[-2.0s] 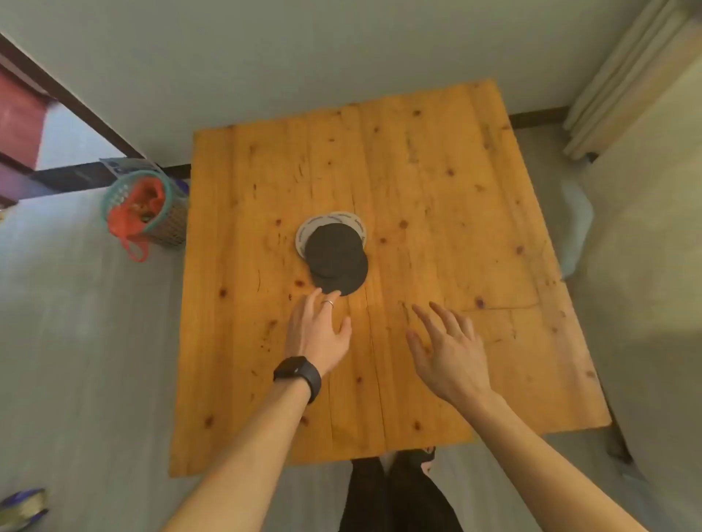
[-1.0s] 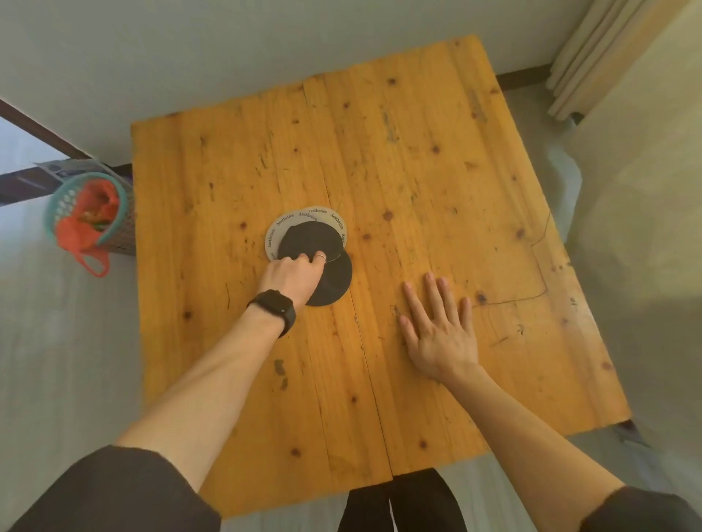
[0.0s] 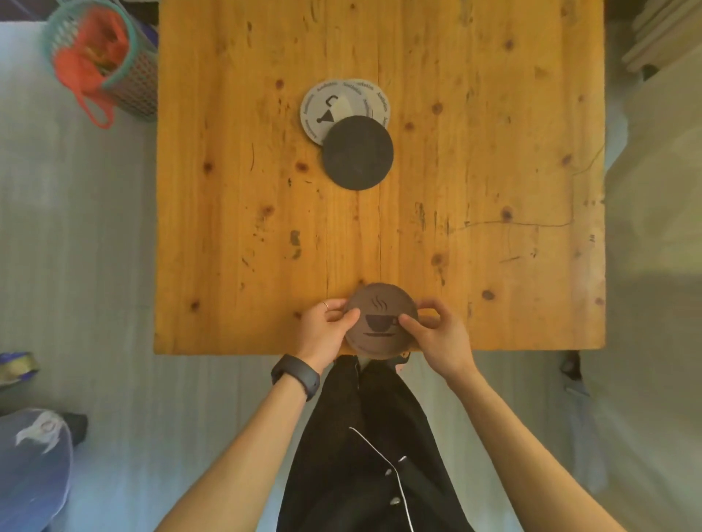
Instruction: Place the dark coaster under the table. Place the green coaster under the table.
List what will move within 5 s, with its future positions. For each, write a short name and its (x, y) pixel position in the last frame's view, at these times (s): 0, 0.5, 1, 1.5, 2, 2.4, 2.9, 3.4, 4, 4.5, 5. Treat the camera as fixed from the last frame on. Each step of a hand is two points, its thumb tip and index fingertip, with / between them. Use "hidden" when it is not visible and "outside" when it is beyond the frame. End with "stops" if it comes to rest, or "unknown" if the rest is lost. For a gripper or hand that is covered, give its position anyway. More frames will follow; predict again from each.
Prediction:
green coaster with dotted teapot print: (356, 152) (356, 152) (356, 152) (356, 152) (356, 152) (356, 152) (364, 139) (448, 243) (650, 401) outside outside
left hand: (356, 309)/(347, 302) (356, 295)/(349, 294) (358, 296)/(349, 292) (359, 299)/(354, 282) (366, 249)/(362, 235) (363, 192)/(355, 163) (351, 159)/(375, 138) (423, 232)/(422, 197) (640, 359)/(642, 340) outside outside
right hand: (402, 313)/(410, 308) (417, 293)/(420, 294) (415, 295)/(419, 298) (414, 297)/(418, 295) (419, 268)/(423, 250) (414, 219)/(437, 186) (414, 218)/(436, 185) (512, 265)/(485, 269) outside outside outside

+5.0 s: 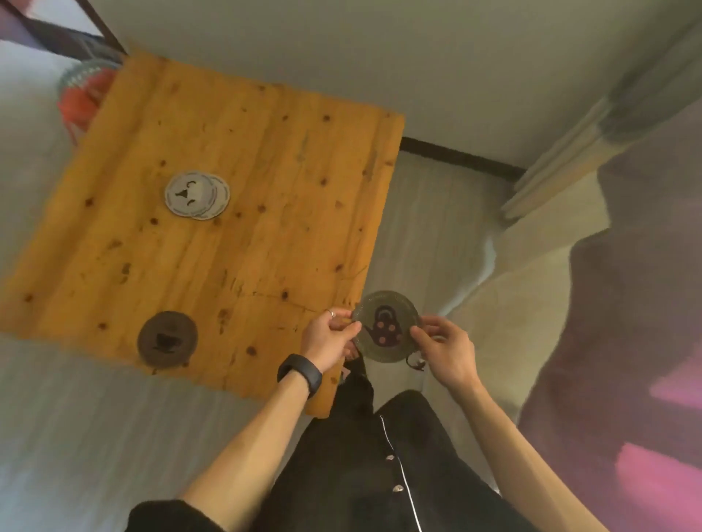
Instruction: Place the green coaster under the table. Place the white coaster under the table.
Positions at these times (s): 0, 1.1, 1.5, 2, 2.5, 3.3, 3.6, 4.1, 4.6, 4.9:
green coaster with dotted teapot print: (385, 326) (344, 228) stops
white coaster with teapot print: (190, 194) (190, 194) (190, 194) (190, 194) (190, 194) (190, 194) (190, 194) (189, 192) (236, 153) (345, 143)
left hand: (360, 323)/(354, 315) (334, 244)/(331, 250) (332, 246)/(331, 249) (331, 248)/(328, 252) (332, 246)/(329, 253) (260, 212)/(246, 213) (202, 197)/(186, 219) (200, 196)/(182, 192) (233, 158)/(212, 156) (341, 148)/(323, 150)
right hand: (413, 327)/(417, 322) (346, 203)/(348, 205) (348, 206)/(351, 206) (345, 210)/(350, 207) (347, 210)/(348, 205) (287, 180)/(281, 180) (261, 178)/(246, 160) (266, 181)/(250, 160) (263, 140)/(264, 156) (353, 112)/(354, 119)

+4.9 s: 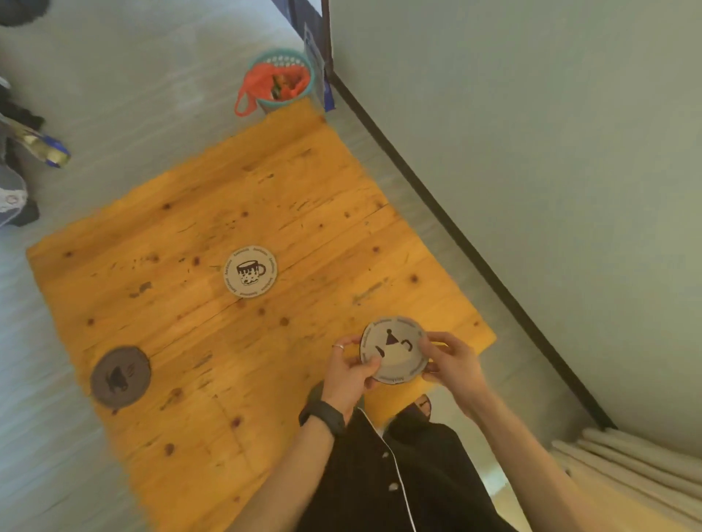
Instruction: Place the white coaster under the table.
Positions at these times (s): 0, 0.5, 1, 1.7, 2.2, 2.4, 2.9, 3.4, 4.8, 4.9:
white coaster with teapot print: (394, 350) (574, 372) (609, 291) (463, 185) (366, 198) (358, 205) (355, 219) stops
left hand: (381, 360)/(366, 342) (547, 369)/(533, 358) (586, 295)/(569, 289) (449, 205)/(438, 212) (370, 216)/(374, 227) (368, 223)/(372, 233) (363, 238)/(367, 242) (364, 239)/(368, 243) (363, 237)/(349, 248) (348, 246)/(332, 258)
right hand: (420, 338)/(419, 340) (612, 376)/(611, 368) (647, 281)/(640, 273) (478, 159)/(471, 157) (358, 180)/(352, 178) (345, 192)/(339, 190) (342, 205)/(340, 204) (344, 208)/(341, 206) (350, 201)/(337, 212) (331, 204)/(317, 212)

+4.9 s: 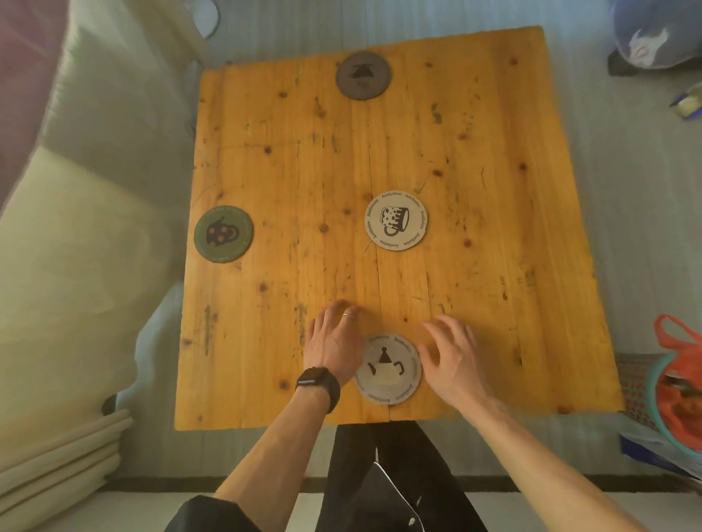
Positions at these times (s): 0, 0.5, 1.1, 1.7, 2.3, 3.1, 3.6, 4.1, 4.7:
white coaster with spotted mug print: (396, 220) (396, 220) (413, 226) (560, 409) outside outside (647, 165) (597, 173) (535, 202)
left hand: (356, 332)/(356, 308) (395, 226)/(372, 193) (399, 206)/(400, 201) (543, 399)/(525, 377) outside outside (630, 189)/(608, 197) (594, 204)/(587, 207) (535, 230)/(530, 234)
right hand: (421, 345)/(424, 324) (435, 293)/(461, 266) (439, 287)/(457, 264) (587, 439)/(594, 427) outside outside (677, 136)/(669, 129) (601, 139)/(590, 144) (529, 175)/(530, 175)

